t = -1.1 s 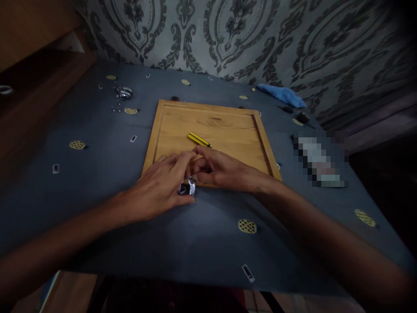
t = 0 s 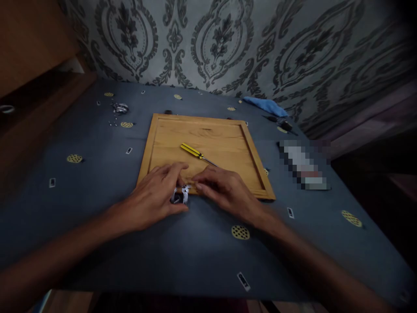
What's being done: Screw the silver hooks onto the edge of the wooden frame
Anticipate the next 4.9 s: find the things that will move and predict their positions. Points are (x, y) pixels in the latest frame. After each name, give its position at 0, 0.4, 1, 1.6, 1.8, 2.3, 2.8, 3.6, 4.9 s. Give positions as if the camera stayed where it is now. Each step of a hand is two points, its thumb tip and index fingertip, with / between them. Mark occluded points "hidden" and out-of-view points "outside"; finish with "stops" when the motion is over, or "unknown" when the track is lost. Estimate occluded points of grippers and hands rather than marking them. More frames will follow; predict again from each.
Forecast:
yellow and black screwdriver: (200, 156) (200, 156) (200, 156) (200, 156) (200, 156) (200, 156) (194, 145) (205, 162) (206, 167)
left hand: (185, 206)/(189, 170) (185, 206)/(189, 169) (184, 205)/(189, 170) (184, 206)/(189, 172) (185, 206)/(189, 172) (187, 148)/(193, 139) (185, 143)/(184, 140) (216, 141)/(217, 127) (219, 160)/(225, 142)
right hand: (196, 184)/(191, 185) (189, 189)/(178, 187) (198, 204)/(183, 193) (197, 201)/(184, 195) stops

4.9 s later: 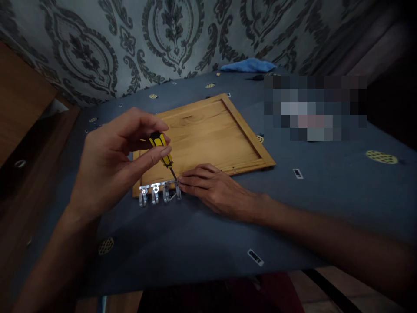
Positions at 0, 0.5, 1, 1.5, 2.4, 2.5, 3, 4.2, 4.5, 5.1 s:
left hand: (173, 150)/(170, 132) (170, 148)/(170, 136) (171, 148)/(170, 142) (170, 148)/(169, 143) (169, 151)/(169, 135) (170, 149)/(171, 137) (169, 153)/(174, 132) (176, 152)/(178, 143) (169, 153)/(174, 133) (171, 156)/(177, 136)

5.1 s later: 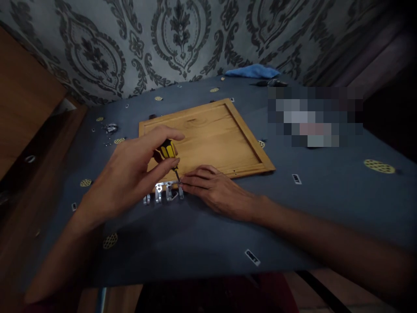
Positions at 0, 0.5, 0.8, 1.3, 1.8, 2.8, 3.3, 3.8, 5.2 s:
left hand: (178, 158)/(184, 139) (173, 166)/(175, 143) (170, 167)/(173, 146) (181, 159)/(182, 143) (177, 156)/(182, 140) (178, 158)/(182, 142) (177, 158)/(181, 141) (176, 160)/(180, 142) (172, 160)/(181, 144)

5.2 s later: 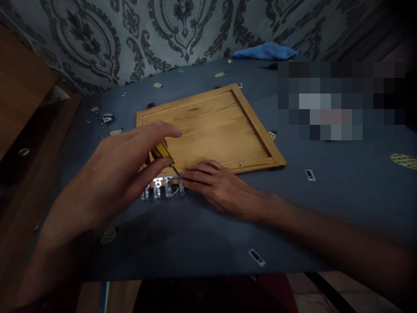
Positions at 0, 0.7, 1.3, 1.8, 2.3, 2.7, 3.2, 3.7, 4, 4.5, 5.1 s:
left hand: (169, 155)/(179, 135) (170, 159)/(181, 143) (176, 158)/(179, 137) (168, 156)/(172, 128) (170, 157)/(176, 134) (177, 156)/(177, 134) (178, 156)/(178, 135) (161, 155)/(170, 130) (164, 157)/(177, 136) (181, 157)/(185, 144) (173, 156)/(183, 133)

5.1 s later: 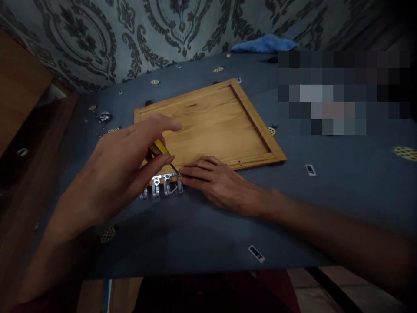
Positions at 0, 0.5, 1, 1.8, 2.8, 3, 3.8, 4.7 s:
yellow and black screwdriver: (166, 155) (163, 155) (162, 157) (162, 159) (163, 153) (163, 152) (175, 165) (173, 152)

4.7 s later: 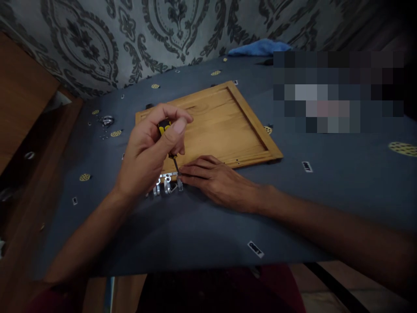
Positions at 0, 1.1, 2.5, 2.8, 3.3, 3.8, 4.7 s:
yellow and black screwdriver: (171, 150) (171, 164) (167, 163) (168, 163) (173, 165) (174, 164) (161, 142)
left hand: (191, 114)/(192, 120) (187, 93)/(188, 132) (166, 87)/(177, 121) (170, 92)/(179, 122) (188, 107)/(191, 128) (188, 112)/(198, 124) (160, 108)/(158, 106)

